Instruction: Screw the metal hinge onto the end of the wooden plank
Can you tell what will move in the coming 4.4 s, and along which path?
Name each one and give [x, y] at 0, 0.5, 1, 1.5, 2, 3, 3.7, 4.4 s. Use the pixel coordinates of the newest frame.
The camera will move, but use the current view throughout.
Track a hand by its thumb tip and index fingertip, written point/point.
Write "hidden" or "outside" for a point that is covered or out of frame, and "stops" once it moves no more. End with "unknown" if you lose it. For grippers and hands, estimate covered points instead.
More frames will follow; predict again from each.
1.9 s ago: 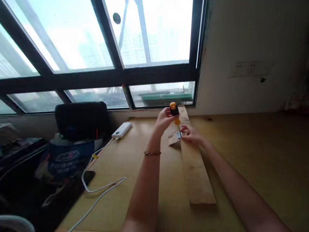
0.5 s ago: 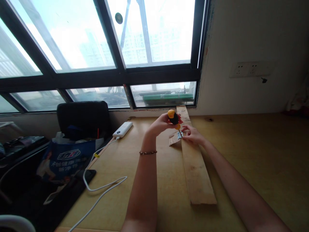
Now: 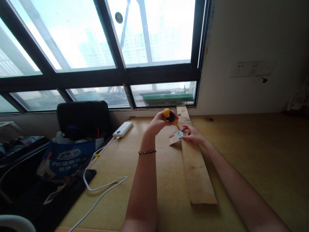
yellow and black screwdriver: [172, 120] [174, 119] [175, 120] [175, 118] [176, 118] [180, 118] [177, 118] [177, 118]
left hand: [176, 124]/[176, 116] [178, 123]/[178, 117] [180, 125]/[180, 118] [181, 121]/[178, 117] [183, 121]/[180, 116] [183, 122]/[183, 116] [181, 121]/[180, 115] [182, 121]/[180, 116]

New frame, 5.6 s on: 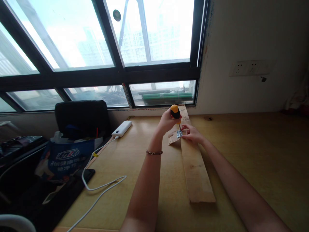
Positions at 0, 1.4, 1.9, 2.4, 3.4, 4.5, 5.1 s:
yellow and black screwdriver: [177, 117] [177, 117] [177, 116] [177, 117] [171, 115] [167, 118] [170, 108]
left hand: [181, 120]/[181, 116] [181, 120]/[181, 116] [181, 120]/[180, 115] [181, 120]/[179, 115] [176, 115]/[171, 111] [168, 117]/[165, 112] [174, 114]/[173, 104]
right hand: [181, 136]/[181, 127] [182, 137]/[181, 127] [182, 135]/[181, 127] [188, 128]/[187, 127] stops

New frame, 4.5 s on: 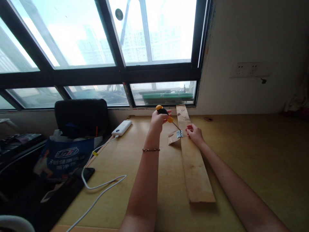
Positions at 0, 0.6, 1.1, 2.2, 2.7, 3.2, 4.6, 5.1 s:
yellow and black screwdriver: [168, 117] [172, 108] [212, 151] [233, 152] [236, 155] stops
small hinged wooden block: [173, 137] [173, 137] [173, 137] [173, 137] [173, 137] [173, 136] [174, 130] [188, 133]
left hand: [169, 117]/[166, 111] [175, 114]/[175, 104] [209, 160]/[219, 152] [175, 149]/[175, 149] [175, 145]/[170, 133] [173, 143]/[167, 128] [178, 139]/[177, 134] [183, 144]/[181, 131]
right hand: [187, 129]/[187, 128] [187, 127]/[187, 127] [210, 142]/[204, 146] [228, 150]/[234, 153] [212, 145]/[211, 145] [208, 146]/[203, 149] [204, 148]/[202, 150] [204, 148]/[202, 149]

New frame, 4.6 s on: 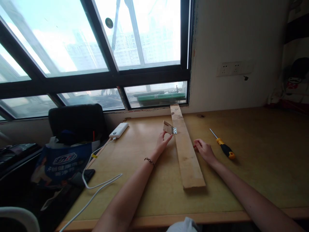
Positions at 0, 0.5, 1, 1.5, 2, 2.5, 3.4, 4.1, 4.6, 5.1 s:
small hinged wooden block: [168, 128] [181, 130] [179, 131] [179, 130] [180, 130] [179, 130] [180, 127] [166, 130] [166, 133] [167, 134]
left hand: [172, 135]/[171, 131] [176, 140]/[174, 129] [176, 139]/[174, 129] [177, 138]/[175, 130] [177, 139]/[174, 128] [178, 140]/[175, 129] [177, 139]/[175, 130] [166, 132]/[164, 130] [165, 133]/[164, 133] [164, 133]/[162, 132]
right hand: [195, 141]/[194, 144] [195, 142]/[194, 143] [178, 131]/[177, 126] [178, 133]/[176, 127] [180, 131]/[181, 124] [181, 131]/[180, 126] [188, 126]/[188, 122] [180, 136]/[176, 125] [185, 134]/[185, 124] [184, 134]/[184, 125]

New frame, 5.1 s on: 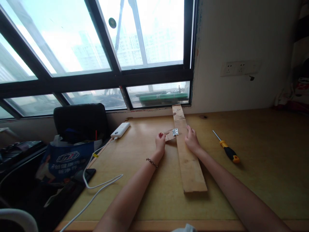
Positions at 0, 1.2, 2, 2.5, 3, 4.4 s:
long wooden plank with hinge: [186, 148] [188, 148] [190, 140] [229, 136] [244, 113] [241, 108]
small hinged wooden block: [169, 135] [170, 138] [171, 130] [203, 128] [223, 107] [222, 104]
left hand: [166, 134]/[164, 133] [184, 156]/[184, 151] [186, 154]/[185, 146] [234, 166]/[230, 148] unknown
right hand: [186, 136]/[187, 126] [191, 144]/[188, 146] [197, 140]/[196, 144] [239, 140]/[235, 142] [256, 119]/[253, 121] [230, 139]/[228, 134]

